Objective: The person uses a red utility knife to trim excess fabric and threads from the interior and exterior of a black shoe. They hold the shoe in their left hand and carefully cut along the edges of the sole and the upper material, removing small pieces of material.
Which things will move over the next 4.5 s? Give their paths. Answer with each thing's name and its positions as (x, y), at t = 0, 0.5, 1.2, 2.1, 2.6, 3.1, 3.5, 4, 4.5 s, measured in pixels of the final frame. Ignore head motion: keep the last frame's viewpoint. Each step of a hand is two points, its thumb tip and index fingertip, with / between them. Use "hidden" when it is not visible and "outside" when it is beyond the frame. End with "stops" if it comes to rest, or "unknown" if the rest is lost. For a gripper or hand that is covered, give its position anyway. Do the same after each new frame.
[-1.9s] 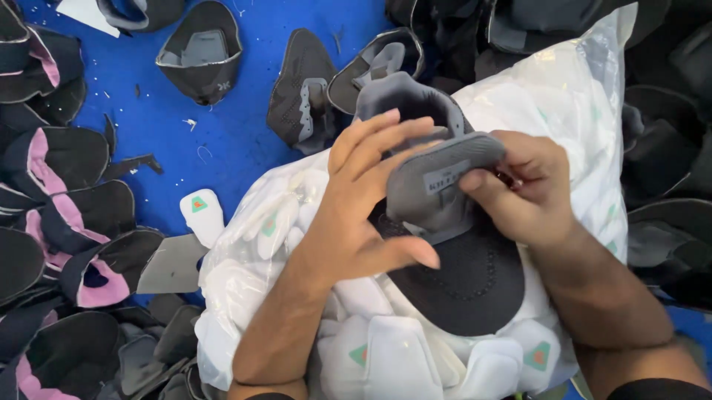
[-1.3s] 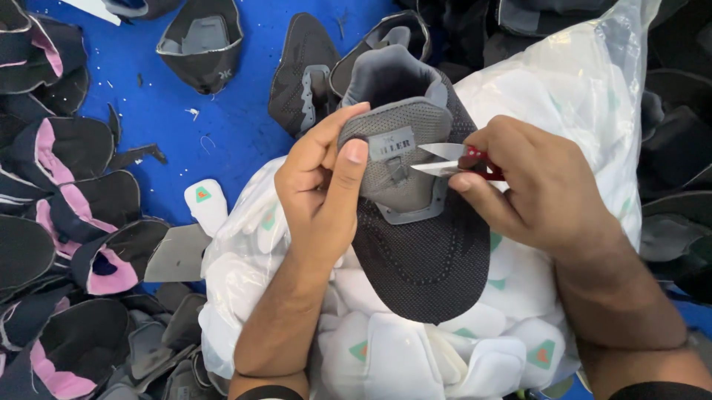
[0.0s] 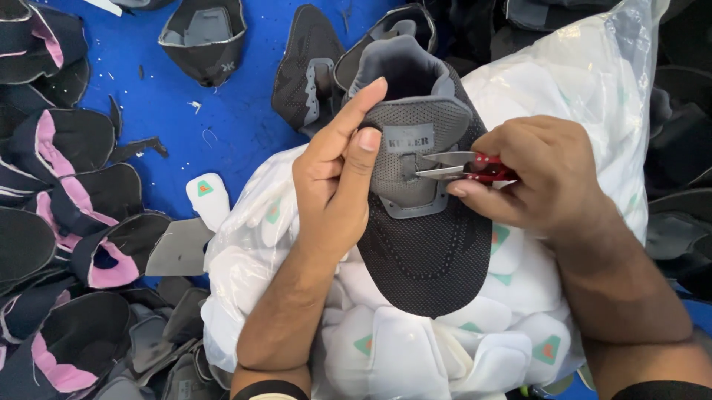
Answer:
black and grey shoe upper: (418, 183) (426, 185) (423, 172) (424, 164) (429, 157) (429, 154) (444, 164) (438, 157) (449, 159)
red thread snips: (472, 167) (469, 172) (466, 160) (497, 129) (471, 141) (462, 148) (528, 128) (548, 105) (563, 97)
left hand: (373, 137)/(377, 99) (398, 163)/(397, 97) (380, 135)/(371, 75) (397, 192)/(389, 144) (406, 151)/(390, 139) (420, 179)/(409, 173) (432, 215)/(426, 210) (312, 107)/(275, 76) (398, 153)/(410, 152)
right hand: (449, 190)/(485, 156) (440, 198)/(487, 156) (448, 186)/(478, 142) (472, 156)/(502, 136) (453, 168)/(480, 136) (449, 176)/(474, 138) (480, 159)/(516, 93) (520, 113)/(507, 128) (542, 98)/(513, 123)

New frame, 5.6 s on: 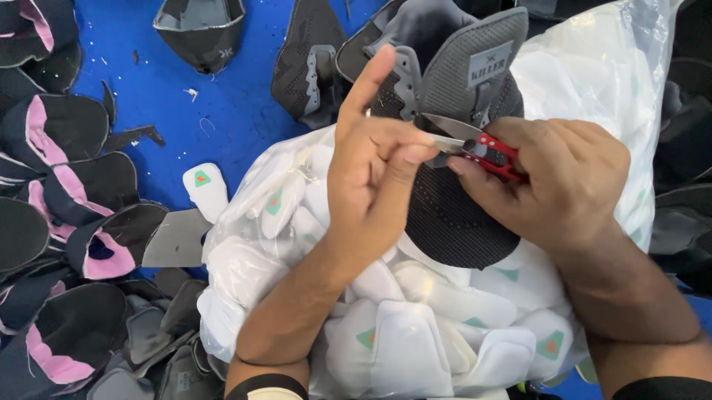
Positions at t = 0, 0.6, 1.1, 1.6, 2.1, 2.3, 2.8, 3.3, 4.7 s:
black and grey shoe upper: (454, 131) (460, 126) (465, 125) (472, 127) (471, 146) (484, 147) (492, 151) (492, 187) (488, 182)
red thread snips: (476, 147) (490, 135) (487, 144) (499, 144) (630, 97) (665, 67) (675, 80) outside (694, 123)
left hand: (417, 143)/(419, 145) (437, 153)/(422, 104) (410, 128)/(405, 137) (446, 160)/(430, 164) (404, 139)/(397, 137) (293, 95)/(297, 99) (453, 168)/(461, 147) (359, 210)/(376, 166) (428, 153)/(424, 107)
right hand: (452, 166)/(498, 135) (468, 154)/(519, 131) (465, 158)/(515, 140) (486, 159)/(529, 151) (522, 132)/(569, 141) (586, 84)/(591, 109) (628, 92)/(559, 122) outside/(600, 174) (661, 149)/(560, 152)

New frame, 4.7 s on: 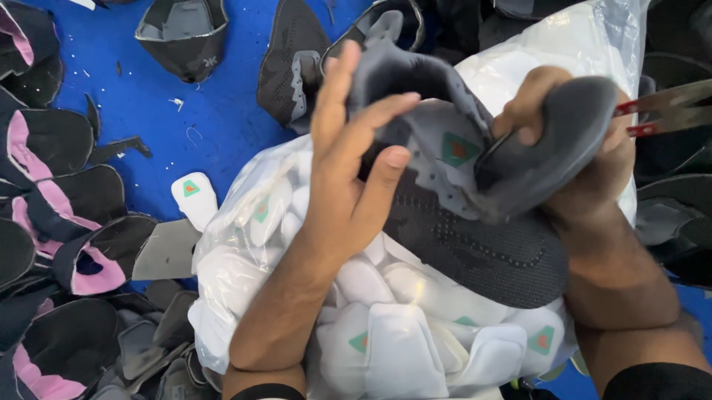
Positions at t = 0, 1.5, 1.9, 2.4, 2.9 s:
black and grey shoe upper: (467, 178) (312, 171) (287, 113) (282, 62) (305, 64)
red thread snips: (659, 113) (490, 135) (501, 119) (515, 122) (444, 126)
left hand: (406, 151)/(401, 106) (390, 158)/(382, 123) (383, 151)/(375, 120) (377, 132)/(354, 78) (387, 140)/(364, 89)
right hand: (628, 139)/(536, 145) (454, 154)/(445, 134) (459, 139)/(460, 149) (538, 126)/(484, 129) (436, 147)/(457, 128)

